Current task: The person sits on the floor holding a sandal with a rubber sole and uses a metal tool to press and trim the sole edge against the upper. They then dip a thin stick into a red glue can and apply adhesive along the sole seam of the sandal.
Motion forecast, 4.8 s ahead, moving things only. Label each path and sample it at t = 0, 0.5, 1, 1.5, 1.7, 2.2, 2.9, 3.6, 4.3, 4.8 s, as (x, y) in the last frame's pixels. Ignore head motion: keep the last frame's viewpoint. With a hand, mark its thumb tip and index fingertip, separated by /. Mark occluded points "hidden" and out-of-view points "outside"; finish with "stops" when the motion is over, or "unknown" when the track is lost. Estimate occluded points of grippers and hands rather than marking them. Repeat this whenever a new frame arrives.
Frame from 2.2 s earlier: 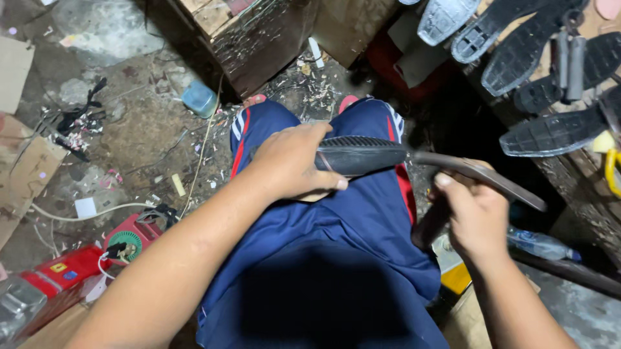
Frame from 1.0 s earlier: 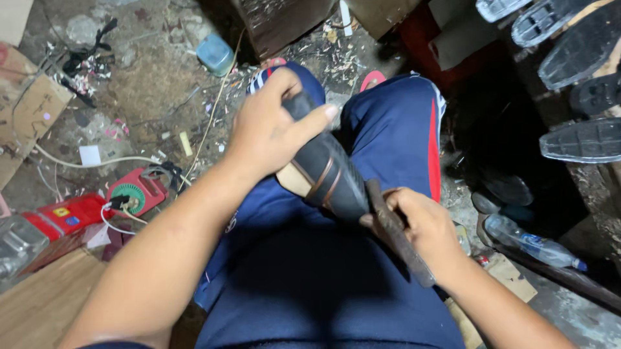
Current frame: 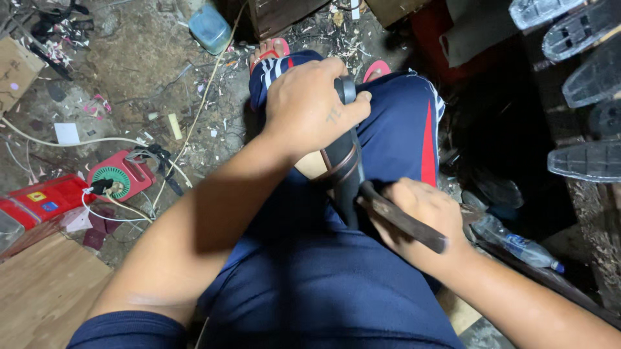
black shoe with brown strap on a wooden last: (340, 157) (325, 171) (322, 163) (320, 157) (319, 159) (355, 111) (369, 109) (368, 120) (369, 119) (376, 123)
cobbler's hammer with wooden handle: (401, 218) (434, 226) (418, 207) (398, 149) (395, 140) (457, 178) outside (557, 144) (410, 115) (546, 158)
left hand: (363, 101)/(338, 89) (331, 105)/(300, 100) (326, 97)/(302, 86) (329, 101)/(305, 89) (323, 96)/(303, 86) (312, 86)/(301, 53) (318, 85)/(305, 71) (312, 112)/(298, 88) (316, 105)/(301, 80) (332, 143)/(318, 90)
right hand: (369, 211)/(390, 208) (388, 229)/(408, 231) (369, 206)/(382, 200) (352, 170)/(361, 166) (348, 164)/(355, 160) (403, 204)/(407, 190) (519, 234)/(522, 222) (494, 194)/(492, 190) (396, 181)/(410, 182) (446, 220)/(452, 203)

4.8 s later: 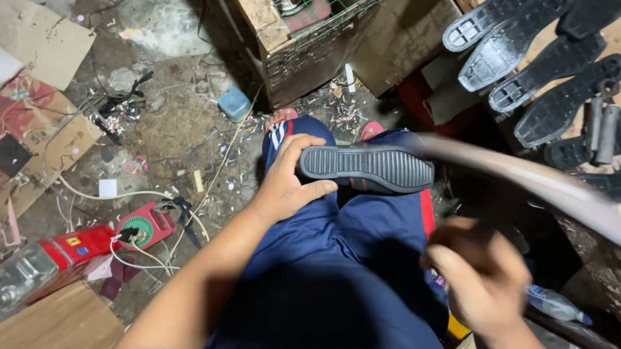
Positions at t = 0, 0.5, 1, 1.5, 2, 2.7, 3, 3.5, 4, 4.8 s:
black shoe with brown strap on a wooden last: (365, 170) (351, 179) (342, 220) (333, 218) (333, 220) (315, 192) (298, 199) (307, 198) (305, 200) (311, 197)
cobbler's hammer with wooden handle: (500, 189) (565, 243) (396, 189) (425, 208) (385, 163) (402, 177) (375, 171) (369, 164) (377, 178) (375, 183)
left hand: (330, 188)/(317, 146) (326, 167)/(317, 128) (354, 194)/(343, 163) (324, 174)/(324, 166) (328, 173)/(327, 167) (323, 131)/(308, 141) (332, 139)/(316, 143) (334, 137)/(313, 143) (330, 138)/(314, 138) (340, 137)/(316, 141)
right hand: (428, 246)/(434, 233) (450, 256)/(463, 237) (363, 214)/(374, 168) (402, 222)/(399, 209) (360, 189)/(362, 182) (364, 186)/(382, 184) (345, 183)/(356, 181) (330, 185)/(353, 177) (342, 195)/(358, 186) (336, 208)/(356, 202)

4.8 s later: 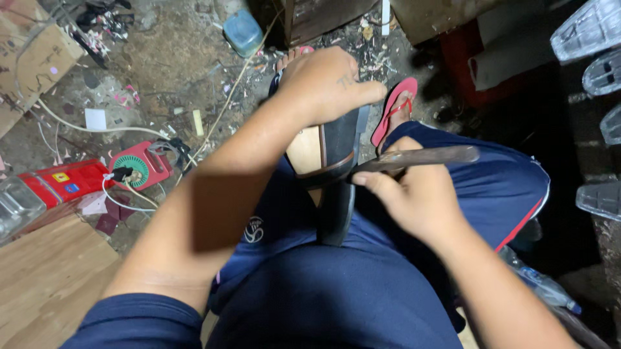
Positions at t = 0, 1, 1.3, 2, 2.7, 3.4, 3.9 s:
black shoe with brown strap on a wooden last: (332, 163) (307, 168) (305, 165) (325, 162) (400, 192) (404, 153) (406, 153)
cobbler's hammer with wooden handle: (412, 158) (388, 206) (404, 262) (384, 166) (538, 190) (537, 256) (517, 279)
left hand: (380, 94)/(346, 94) (319, 83)/(286, 99) (318, 79)/(286, 101) (356, 57)/(354, 81) (399, 242)/(450, 140) (418, 197)/(468, 119) (423, 184)/(463, 110)
right hand: (361, 181)/(385, 177) (373, 218)/(376, 183) (397, 269)/(383, 230) (362, 162)/(371, 154) (473, 198)/(492, 165) (462, 232)/(507, 189) (452, 211)/(485, 176)

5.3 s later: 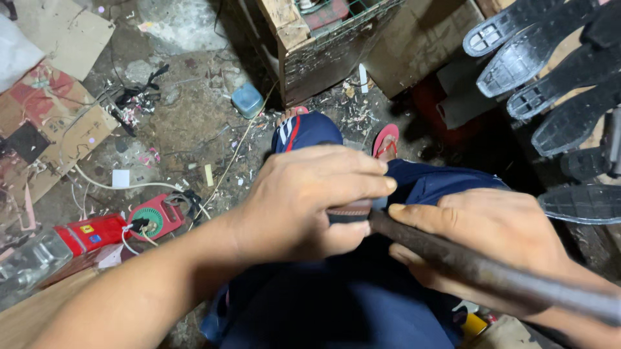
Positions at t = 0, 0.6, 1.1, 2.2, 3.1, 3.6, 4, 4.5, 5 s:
black shoe with brown strap on a wooden last: (351, 210) (336, 222) (308, 227) (302, 153) (301, 152) (308, 194) (308, 192) (309, 194) (313, 197)
cobbler's hammer with wooden handle: (475, 267) (466, 273) (387, 312) (369, 219) (398, 243) (358, 229) (389, 262) (389, 234) (390, 201)
left hand: (364, 220)/(385, 185) (357, 257)/(368, 192) (297, 225)/(321, 227) (287, 160)/(308, 151) (277, 158)/(313, 153) (294, 121)/(278, 106) (292, 122)/(275, 116) (296, 127)/(277, 117) (298, 130)/(278, 118)
right hand: (402, 256)/(402, 214) (407, 274)/(407, 248) (352, 334)/(344, 302) (340, 207)/(356, 208) (365, 241)/(376, 237) (351, 240)/(362, 224) (364, 254)/(380, 252) (359, 235)/(380, 240) (363, 209)/(374, 223)

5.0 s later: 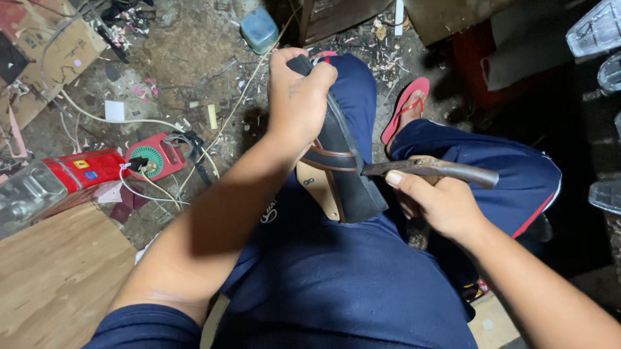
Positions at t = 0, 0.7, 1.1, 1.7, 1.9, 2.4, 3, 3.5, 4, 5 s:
cobbler's hammer with wooden handle: (425, 170) (426, 182) (405, 217) (430, 206) (431, 196) (423, 182) (426, 196) (418, 171) (430, 190) (431, 169)
left hand: (327, 72)/(303, 53) (329, 51)/(307, 43) (333, 52)/(309, 43) (373, 60)/(341, 39) (368, 61)/(337, 41) (368, 68)/(341, 44) (367, 59)/(340, 40) (370, 58)/(340, 35) (364, 61)/(341, 41) (363, 63)/(336, 41)
right hand: (392, 175)/(402, 192) (382, 181)/(408, 195) (371, 202)/(399, 209) (387, 207)/(400, 200) (388, 202)/(403, 197) (384, 196)/(410, 200) (384, 204)/(407, 204) (380, 189)/(411, 192) (388, 202)/(408, 203) (390, 178)/(406, 178)

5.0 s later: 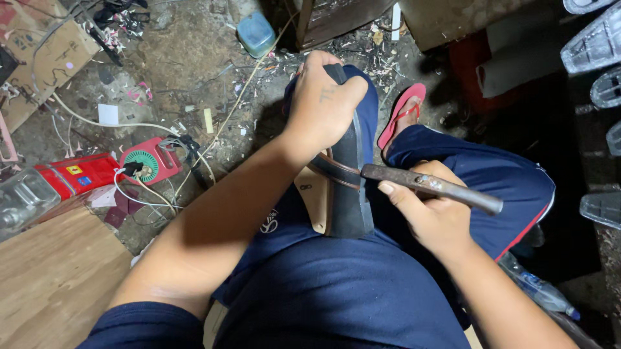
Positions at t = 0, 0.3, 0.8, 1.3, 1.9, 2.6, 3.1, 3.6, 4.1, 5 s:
black shoe with brown strap on a wooden last: (337, 167) (336, 169) (338, 161) (371, 185) (385, 174) (512, 230) (502, 246) (410, 179) (303, 197) (338, 183)
cobbler's hammer with wooden handle: (428, 184) (424, 147) (414, 157) (473, 184) (452, 268) (500, 338) (500, 338) (500, 338) (518, 257) hidden
left hand: (361, 75)/(334, 52) (361, 75)/(333, 54) (356, 61)/(345, 54) (397, 156)/(388, 78) (354, 48)/(363, 48) (472, 221)/(478, 166) (502, 221)/(468, 219) (413, 158)/(435, 136) (296, 158)/(300, 164) (316, 189)/(312, 172)
right hand: (387, 189)/(403, 190) (385, 171)/(398, 172) (365, 147)/(382, 149) (451, 187)/(462, 169) (437, 258)/(460, 235) outside (618, 185)/(605, 135) (471, 200)/(485, 164) (472, 264)/(492, 250) unknown

